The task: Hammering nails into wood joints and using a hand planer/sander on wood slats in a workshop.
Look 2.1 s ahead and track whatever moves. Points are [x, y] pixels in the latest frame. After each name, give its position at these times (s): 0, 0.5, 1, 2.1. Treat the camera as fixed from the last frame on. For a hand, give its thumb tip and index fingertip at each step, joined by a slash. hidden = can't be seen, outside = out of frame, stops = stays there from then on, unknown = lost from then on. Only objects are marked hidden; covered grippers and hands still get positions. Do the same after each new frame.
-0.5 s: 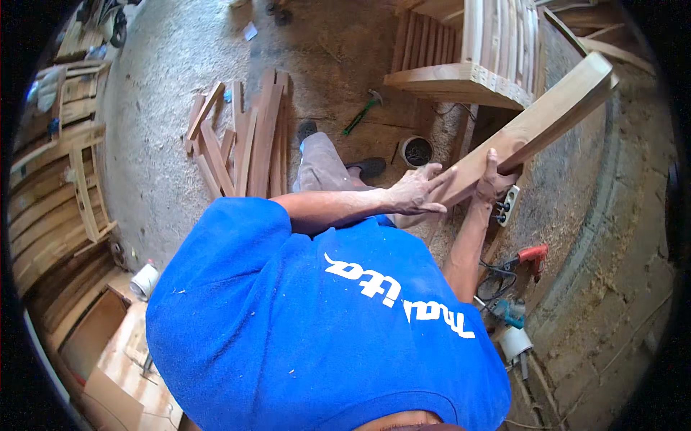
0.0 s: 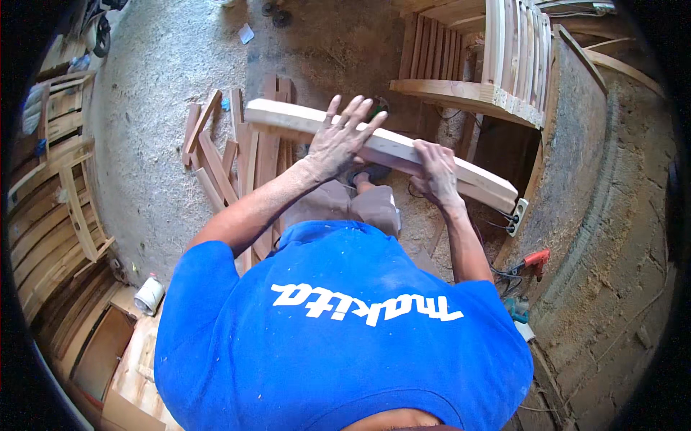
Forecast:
pair of wooden beams: [383, 149] [358, 134] [365, 97] [399, 101]
green-handled claw hammer: [377, 107] [377, 107] [367, 126] [358, 136]
left hand: [364, 161]/[384, 116] [341, 127]/[349, 112] [353, 102]/[355, 86] [324, 99]/[327, 80]
right hand: [420, 174]/[419, 144] [384, 140]/[382, 120] [358, 127]/[371, 122] [403, 146]/[407, 143]

